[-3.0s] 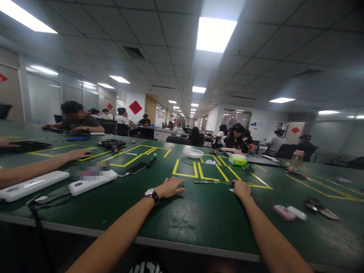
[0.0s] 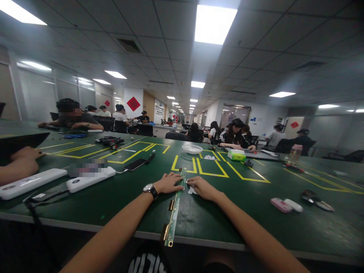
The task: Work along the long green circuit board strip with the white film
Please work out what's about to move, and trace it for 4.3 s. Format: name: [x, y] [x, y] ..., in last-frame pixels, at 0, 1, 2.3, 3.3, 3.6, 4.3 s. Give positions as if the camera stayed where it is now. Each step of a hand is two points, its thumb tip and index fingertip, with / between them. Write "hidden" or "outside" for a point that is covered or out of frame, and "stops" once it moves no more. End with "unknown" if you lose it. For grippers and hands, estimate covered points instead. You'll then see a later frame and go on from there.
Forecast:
long green circuit board strip: [176, 206] [174, 207] [174, 208] [211, 180] [209, 178] [173, 209]
white film ribbon cable: [192, 190] [192, 189] [193, 192] [228, 186] [227, 186] [232, 189]
left hand: [184, 188]/[185, 180] [182, 185]/[185, 180] [186, 183]/[188, 169] [184, 184]/[187, 175] [185, 184]/[187, 175] [185, 189]/[190, 178]
right hand: [194, 186]/[185, 186] [194, 184]/[187, 183] [195, 186]/[182, 182] [232, 181]/[225, 176] [230, 181]/[223, 175] [196, 189]/[183, 186]

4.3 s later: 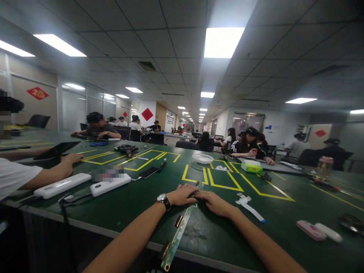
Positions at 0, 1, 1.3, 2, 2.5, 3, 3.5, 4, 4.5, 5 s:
long green circuit board strip: [184, 222] [185, 223] [186, 223] [185, 223] [185, 222] [184, 222] [195, 214] [234, 193] [236, 192] [238, 190]
white film ribbon cable: [248, 206] [205, 202] [204, 203] [204, 203] [205, 204] [207, 202] [213, 205] hidden hidden hidden
left hand: [196, 201]/[201, 190] [195, 198]/[197, 190] [195, 198]/[197, 191] [195, 198]/[197, 191] [195, 198]/[197, 191] [195, 198]/[197, 190] [195, 195]/[197, 180] [195, 196]/[197, 188] [195, 198]/[196, 192] [195, 198]/[196, 192]
right hand: [208, 202]/[194, 198] [206, 198]/[198, 196] [206, 199]/[196, 197] [206, 200]/[196, 198] [206, 200]/[196, 197] [210, 195]/[201, 190] [209, 195]/[203, 194] [253, 197]/[249, 194] stops

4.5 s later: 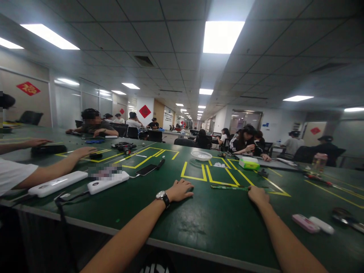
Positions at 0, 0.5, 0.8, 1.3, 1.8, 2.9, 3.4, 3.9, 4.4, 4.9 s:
long green circuit board strip: [234, 188] [236, 186] [237, 187] [235, 185] [232, 185] [194, 212] [194, 213] [194, 215] [192, 215] [189, 215]
right hand: [252, 192]/[248, 189] [253, 192]/[250, 189] [252, 192]/[249, 191] [252, 193]/[247, 188] [246, 189]/[240, 187] unknown

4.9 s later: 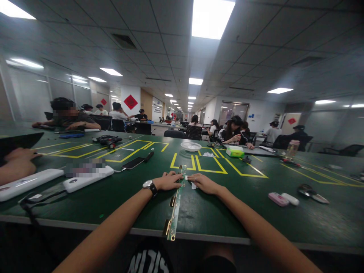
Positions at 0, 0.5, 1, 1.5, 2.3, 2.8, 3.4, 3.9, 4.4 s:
long green circuit board strip: [177, 202] [177, 201] [178, 201] [177, 201] [212, 173] [220, 172] [206, 173] [178, 206] [179, 205]
white film ribbon cable: [193, 185] [194, 185] [193, 184] [194, 184] [226, 180] [231, 183] [234, 185] [234, 185] [222, 184]
right hand: [193, 183]/[185, 180] [194, 182]/[185, 180] [193, 182]/[187, 179] [194, 181]/[187, 178] [231, 175]/[227, 175] [235, 176]/[233, 176] [220, 175]/[217, 175] [198, 179]/[192, 176] [219, 177]/[218, 176]

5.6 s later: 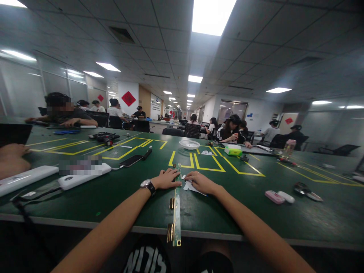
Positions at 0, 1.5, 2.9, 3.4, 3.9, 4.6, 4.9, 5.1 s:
long green circuit board strip: [177, 203] [172, 206] [213, 170] [213, 171] [181, 194] [180, 196] stops
white film ribbon cable: [191, 187] [192, 189] [227, 178] [226, 178] [234, 181] [212, 182] [202, 183] [195, 182]
left hand: [182, 184]/[182, 174] [183, 182]/[184, 167] [181, 182]/[183, 170] [181, 181]/[183, 169] [182, 183]/[186, 174] [184, 184]/[189, 178] stops
right hand: [193, 182]/[183, 180] [190, 180]/[180, 180] [230, 175]/[226, 171] [228, 173]/[226, 171] [194, 182]/[187, 178] [219, 174]/[220, 176] [201, 179]/[195, 178] [198, 178]/[191, 177]

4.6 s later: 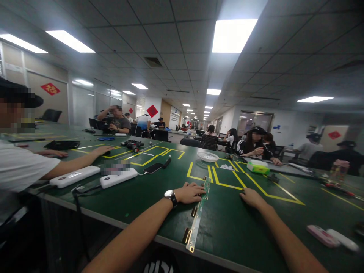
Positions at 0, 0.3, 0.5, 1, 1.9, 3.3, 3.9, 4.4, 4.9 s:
white film ribbon cable: [235, 202] [223, 201] [217, 199] [218, 201] [218, 200] [217, 199] [217, 198] [217, 198] [239, 203]
left hand: [203, 200]/[208, 194] [203, 199]/[207, 192] [203, 200]/[207, 193] [204, 200]/[208, 194] [203, 200]/[208, 194] [202, 195]/[205, 189] [202, 194]/[205, 189] [202, 195]/[208, 190] [201, 192]/[203, 177]
right hand: [242, 194]/[243, 197] [222, 197]/[215, 194] [219, 196]/[210, 192] [220, 198]/[211, 195] [218, 198]/[207, 195] [215, 193]/[210, 192] [215, 193]/[209, 189] [215, 193]/[209, 189] [214, 193]/[204, 190]

